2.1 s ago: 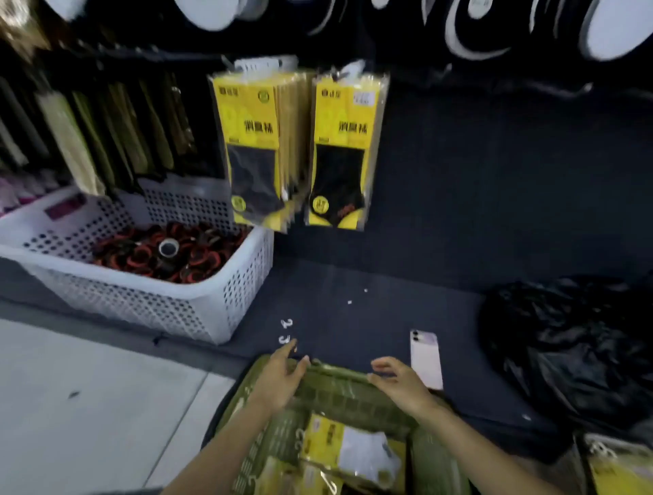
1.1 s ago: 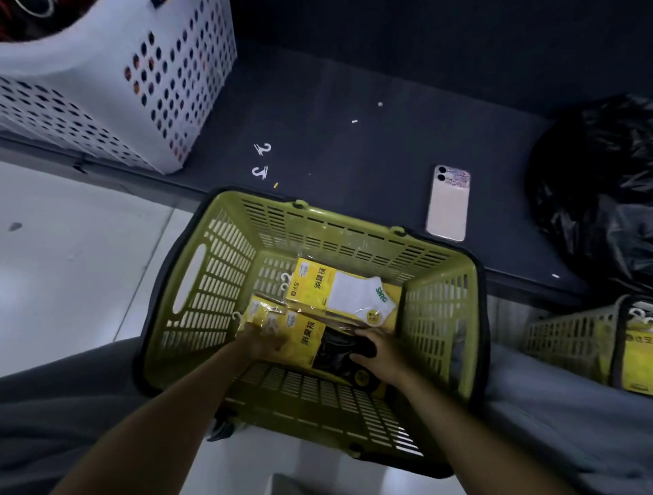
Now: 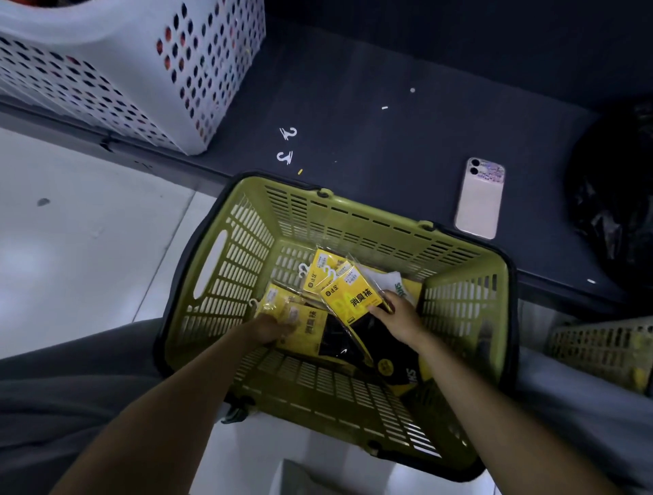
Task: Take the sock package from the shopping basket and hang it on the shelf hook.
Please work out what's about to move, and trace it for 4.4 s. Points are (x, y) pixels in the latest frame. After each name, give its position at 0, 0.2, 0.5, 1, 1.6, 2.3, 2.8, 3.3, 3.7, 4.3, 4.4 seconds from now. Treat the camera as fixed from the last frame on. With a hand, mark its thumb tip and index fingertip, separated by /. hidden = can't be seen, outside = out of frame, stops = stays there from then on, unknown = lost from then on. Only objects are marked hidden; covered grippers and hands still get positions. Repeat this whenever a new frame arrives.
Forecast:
black sock package, white logo: (371, 327) (371, 326) (378, 333) (462, 245) hidden hidden hidden hidden hidden hidden hidden
black sock package, white logo: (321, 337) (328, 339) (328, 336) (319, 187) hidden hidden hidden hidden hidden hidden hidden
left hand: (294, 331)/(297, 324) (303, 337)/(301, 326) (307, 318)/(307, 320) (311, 78)/(326, 97) unknown
right hand: (367, 305)/(368, 298) (366, 306)/(366, 301) (373, 307)/(369, 300) (443, 168)/(426, 155) unknown

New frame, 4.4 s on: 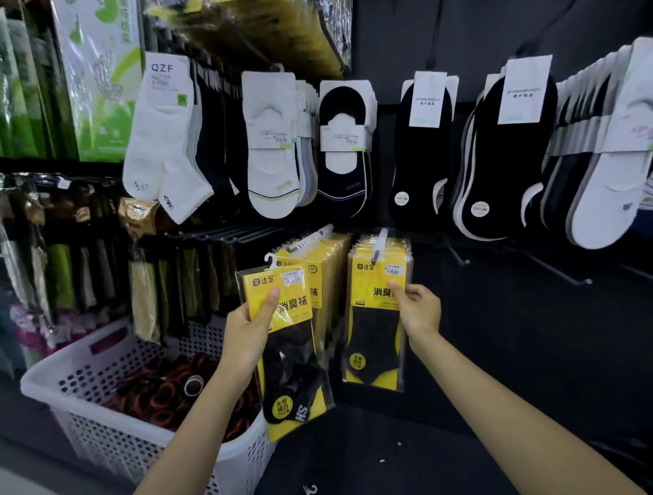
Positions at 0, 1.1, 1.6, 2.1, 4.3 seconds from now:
black sock package, white logo: (287, 349) (408, 362) (385, 323) (398, 329) (398, 329)
left hand: (276, 289)/(286, 296) (354, 301)/(350, 289) (361, 293)/(344, 278) (358, 366)/(344, 342) outside
right hand: (392, 279)/(395, 289) (398, 287)/(394, 282) (388, 285)/(391, 296) (405, 371)/(411, 361) outside

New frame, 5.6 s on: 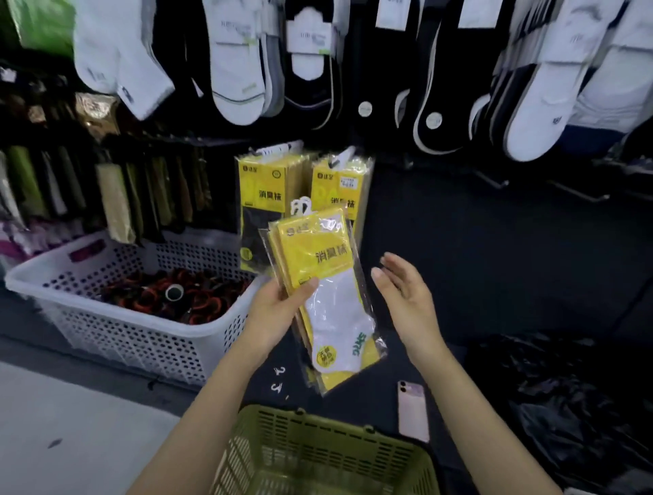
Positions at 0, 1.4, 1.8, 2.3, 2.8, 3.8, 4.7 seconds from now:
white sock package, green logo: (329, 298) (333, 239) (333, 232) hidden hidden hidden hidden
light gray sock package: hidden (250, 228) (268, 238) (307, 256) (341, 244) (349, 187) hidden
black sock package, yellow logo: hidden hidden hidden (272, 229) (253, 242) (300, 268) (330, 245)
left hand: (316, 278)/(315, 265) (237, 182)/(229, 220) (257, 188)/(238, 224) (303, 203)/(304, 214) (240, 185)/(220, 222) (297, 207)/(300, 229) (233, 173)/(214, 208)
right hand: (372, 272)/(381, 252) (348, 198)/(350, 211) (359, 211)/(376, 210) (329, 211)/(335, 209) (356, 198)/(358, 197) (330, 213)/(331, 215) (348, 193)/(348, 198)

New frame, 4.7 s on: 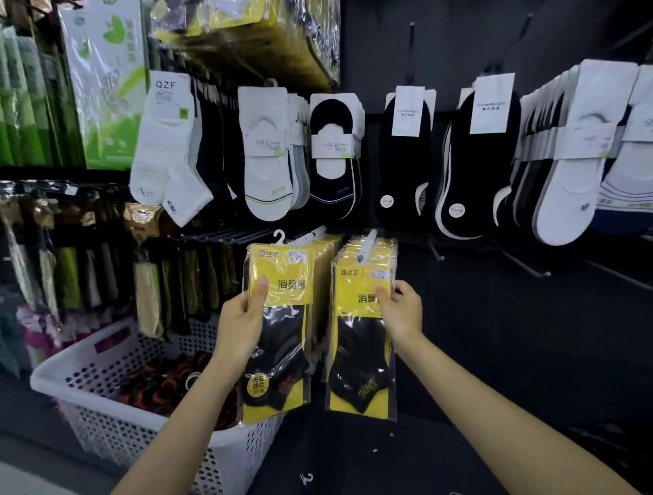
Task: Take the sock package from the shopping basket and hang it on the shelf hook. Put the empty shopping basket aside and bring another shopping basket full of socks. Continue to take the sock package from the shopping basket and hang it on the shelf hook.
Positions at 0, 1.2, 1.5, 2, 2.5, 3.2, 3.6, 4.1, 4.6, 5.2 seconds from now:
black sock package, red logo: (276, 332) (363, 341) (360, 334) (359, 321) stops
left hand: (267, 278)/(248, 315) (346, 305)/(341, 293) (343, 307)/(340, 297) (372, 445)/(352, 419) outside outside outside outside outside outside
right hand: (377, 284)/(378, 288) (380, 281)/(374, 279) (378, 292)/(378, 291) (471, 487)/(473, 484) outside outside outside outside outside outside

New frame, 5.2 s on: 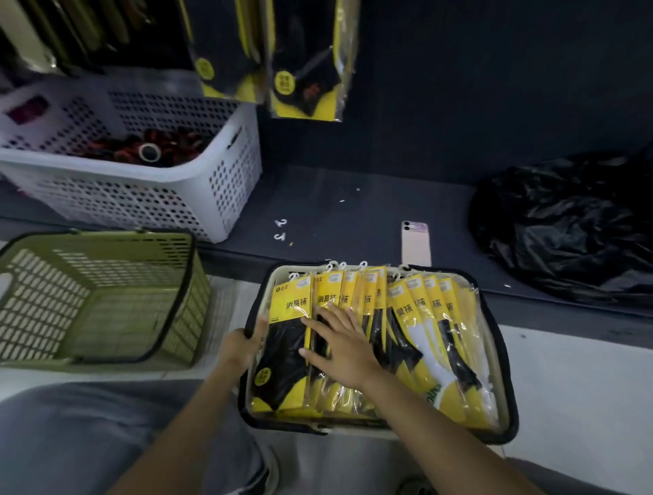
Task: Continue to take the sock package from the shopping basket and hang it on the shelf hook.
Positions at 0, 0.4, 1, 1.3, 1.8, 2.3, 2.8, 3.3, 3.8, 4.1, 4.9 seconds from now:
beige shopping basket with black rim: (377, 350) (373, 335) (373, 335) (373, 335) (373, 335) hidden hidden hidden hidden hidden hidden
plain black sock package: (286, 345) (276, 340) (306, 315) (316, 321) (391, 211) (445, 34) outside outside outside stops
white sock package, red logo: hidden hidden hidden (280, 318) (333, 221) (360, 45) outside outside outside outside (350, 7)
left hand: (266, 314)/(266, 348) (280, 298)/(278, 290) (301, 294)/(295, 278) (314, 292)/(300, 290) (380, 183)/(359, 175) outside outside outside outside outside outside
right hand: (301, 347)/(302, 313) (313, 305)/(335, 276) (319, 275)/(324, 276) (328, 280)/(337, 275) (408, 163)/(424, 138) outside outside outside outside outside outside

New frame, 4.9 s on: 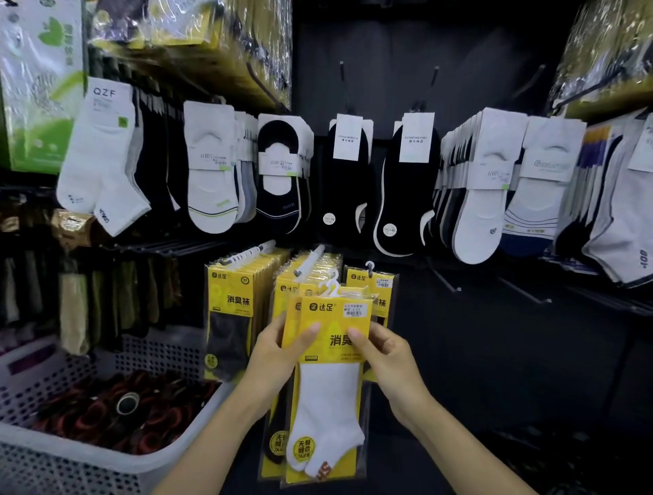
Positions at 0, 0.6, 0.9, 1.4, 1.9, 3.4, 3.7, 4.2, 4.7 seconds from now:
white sock package, red logo: (329, 388) (384, 369) (380, 358) (367, 325) (376, 304) hidden hidden hidden hidden
black sock package, yellow logo: (279, 398) (294, 368) (284, 360) (279, 367) (331, 394) (376, 307) (376, 307) hidden hidden
black sock package, red logo: hidden hidden (283, 271) (285, 279) (319, 294) (296, 371) (337, 375) (379, 364) (367, 344)
left hand: (319, 323)/(318, 309) (274, 294)/(280, 284) (265, 289)/(269, 277) (264, 294)/(269, 284) (322, 313)/(322, 306) (285, 307)/(293, 309) (327, 311)/(339, 310) (345, 323)/(346, 311) (352, 324)/(344, 309)
right hand: (350, 328)/(341, 320) (406, 312)/(405, 308) (389, 304)/(389, 303) (398, 313)/(402, 316) (361, 322)/(358, 318) (396, 318)/(400, 322) (361, 326)/(354, 320) (391, 307)/(387, 306) (380, 305)/(378, 312)

